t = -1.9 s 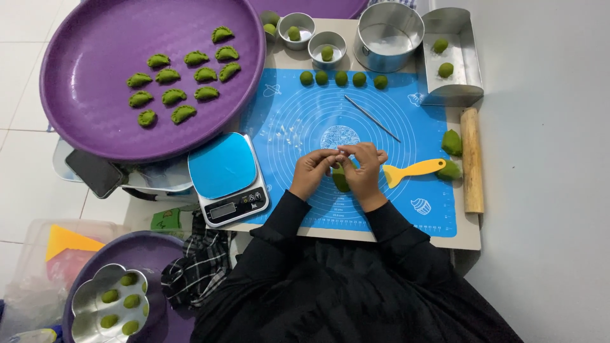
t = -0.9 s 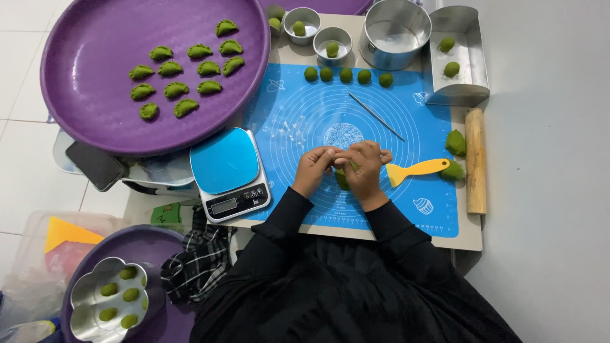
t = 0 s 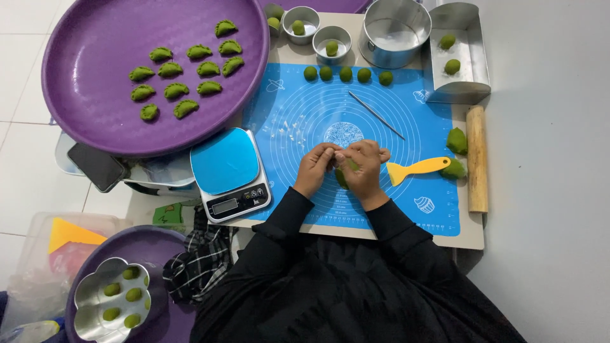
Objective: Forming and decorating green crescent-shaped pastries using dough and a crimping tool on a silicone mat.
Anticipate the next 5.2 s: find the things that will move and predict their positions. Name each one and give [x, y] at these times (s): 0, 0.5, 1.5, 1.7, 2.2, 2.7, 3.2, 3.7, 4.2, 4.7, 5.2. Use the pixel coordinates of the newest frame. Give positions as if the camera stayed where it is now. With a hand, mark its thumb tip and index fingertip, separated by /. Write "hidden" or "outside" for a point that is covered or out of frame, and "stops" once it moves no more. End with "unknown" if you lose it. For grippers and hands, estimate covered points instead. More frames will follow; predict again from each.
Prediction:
left hand: [330, 149]/[341, 149] [333, 149]/[341, 149] [320, 143]/[333, 158] [314, 146]/[332, 157] [332, 146]/[334, 141] [332, 146]/[335, 147] [332, 146]/[334, 153] [328, 151]/[335, 141] [331, 149]/[336, 141] [333, 149]/[338, 144] [337, 153]/[336, 140]
right hand: [337, 153]/[337, 154] [340, 154]/[334, 150] [338, 152]/[335, 150] [338, 152]/[334, 150] [339, 152]/[335, 149] [327, 160]/[333, 150] [326, 160]/[335, 148] [332, 154]/[333, 146] [340, 150]/[337, 144] [333, 154]/[338, 149] [333, 156]/[339, 148]

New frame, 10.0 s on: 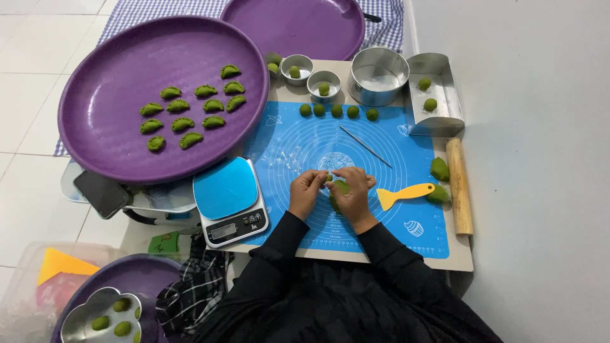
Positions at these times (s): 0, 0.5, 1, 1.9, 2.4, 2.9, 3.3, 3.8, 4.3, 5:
small green filling piece: [329, 177] [326, 178] [328, 180] hidden hidden [315, 178] [315, 175] [324, 180] [333, 178] [331, 177]
left hand: [324, 172]/[328, 171] [331, 180]/[329, 163] [323, 172]/[334, 172] [312, 168]/[316, 186] [304, 167]/[313, 181] [308, 167]/[323, 177] [316, 170]/[320, 163] [319, 172]/[325, 174] [328, 177]/[332, 171] [328, 175]/[335, 169]

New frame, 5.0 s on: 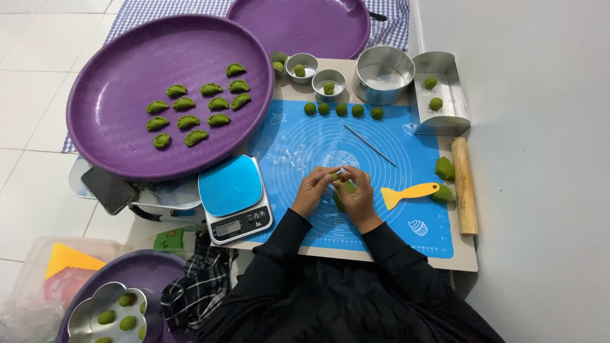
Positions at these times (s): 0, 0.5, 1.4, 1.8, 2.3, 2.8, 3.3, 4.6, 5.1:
small green filling piece: [335, 175] [330, 178] [333, 180] [335, 174] [345, 195] hidden hidden hidden hidden
left hand: [331, 173]/[339, 167] [325, 171]/[334, 178] [330, 173]/[336, 178] [328, 177]/[337, 163] [321, 175]/[330, 168] [338, 190]/[342, 179] [349, 184]/[348, 183] [341, 191]/[351, 176] [350, 197]/[352, 172]
right hand: [333, 181]/[343, 167] [323, 185]/[330, 173] [331, 181]/[332, 176] [333, 178]/[337, 168] [346, 197]/[343, 192] [343, 197]/[341, 192] [342, 212]/[345, 192] [345, 195]/[348, 197] [348, 184]/[351, 187]

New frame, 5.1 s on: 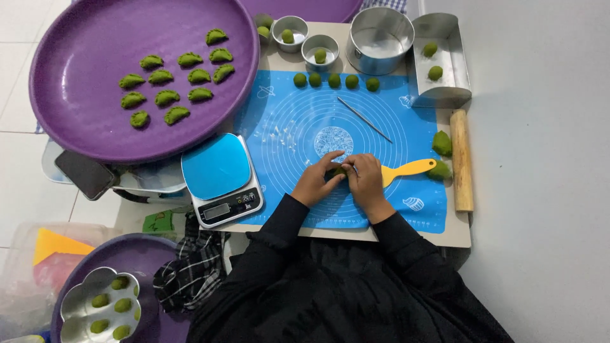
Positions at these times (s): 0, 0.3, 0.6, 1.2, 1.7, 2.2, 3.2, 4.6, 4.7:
left hand: [344, 176]/[345, 150] [344, 175]/[345, 150] [344, 176]/[345, 150] [343, 171]/[350, 162] [340, 167]/[346, 159] [343, 173]/[347, 157] [340, 167]/[340, 153] [347, 179]/[351, 165] [347, 177]/[350, 165]
right hand: [341, 163]/[344, 165] [343, 162]/[346, 165] [342, 164]/[344, 164] [348, 175]/[345, 159] [346, 164]/[346, 164] stops

